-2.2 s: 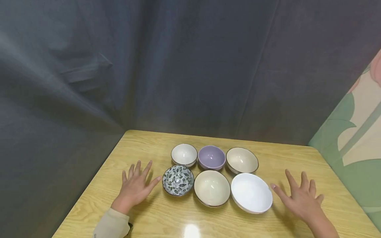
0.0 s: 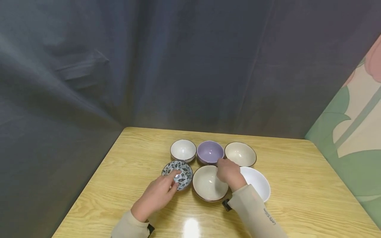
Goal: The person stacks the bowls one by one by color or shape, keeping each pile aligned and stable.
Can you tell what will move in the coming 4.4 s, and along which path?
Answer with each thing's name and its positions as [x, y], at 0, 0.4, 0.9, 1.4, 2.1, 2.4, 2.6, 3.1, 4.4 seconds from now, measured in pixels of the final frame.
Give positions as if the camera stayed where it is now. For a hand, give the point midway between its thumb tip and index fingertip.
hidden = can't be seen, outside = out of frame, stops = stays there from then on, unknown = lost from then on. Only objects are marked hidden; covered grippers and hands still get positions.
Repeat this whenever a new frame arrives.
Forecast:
cream bowl with brown rim: [210, 183] [210, 179] [216, 177] [237, 178] [249, 180] [249, 180] [247, 181] [243, 180] [243, 183]
wide plain white bowl: [255, 184] [255, 184] [255, 184] [255, 184] [255, 184] [255, 184] [243, 199] [240, 198] [242, 201]
left hand: [185, 178] [187, 171] [195, 170] [203, 173] [216, 178] [223, 176] [226, 176] [231, 175] [230, 179]
right hand: [226, 170] [226, 169] [231, 167] [252, 165] [267, 170] [266, 171] [265, 172] [260, 172] [262, 178]

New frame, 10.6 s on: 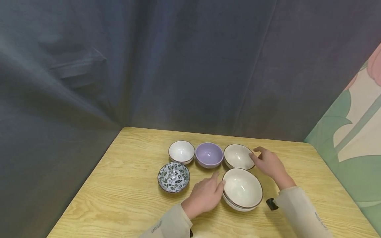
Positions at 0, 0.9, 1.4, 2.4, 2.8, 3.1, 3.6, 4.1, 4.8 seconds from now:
cream bowl with brown rim: [239, 157] [241, 157] [246, 153] [254, 160] [249, 171] [247, 176] [244, 180] [242, 182] [242, 183]
left hand: [225, 176] [220, 176] [222, 173] [222, 169] [226, 170] [228, 170] [231, 172] [230, 180] [230, 182]
right hand: [256, 153] [258, 153] [265, 150] [274, 155] [267, 164] [264, 168] [261, 172] [258, 173] [259, 175]

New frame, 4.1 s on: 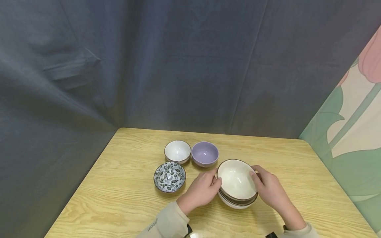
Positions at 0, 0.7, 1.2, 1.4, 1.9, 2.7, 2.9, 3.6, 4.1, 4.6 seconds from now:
left hand: [226, 179] [225, 180] [225, 183] [226, 178] [232, 186] stops

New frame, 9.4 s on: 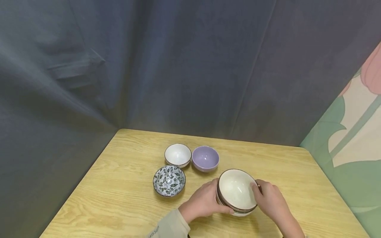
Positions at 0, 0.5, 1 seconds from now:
left hand: [235, 195] [202, 174] [167, 147]
right hand: [256, 185] [258, 177] [212, 188]

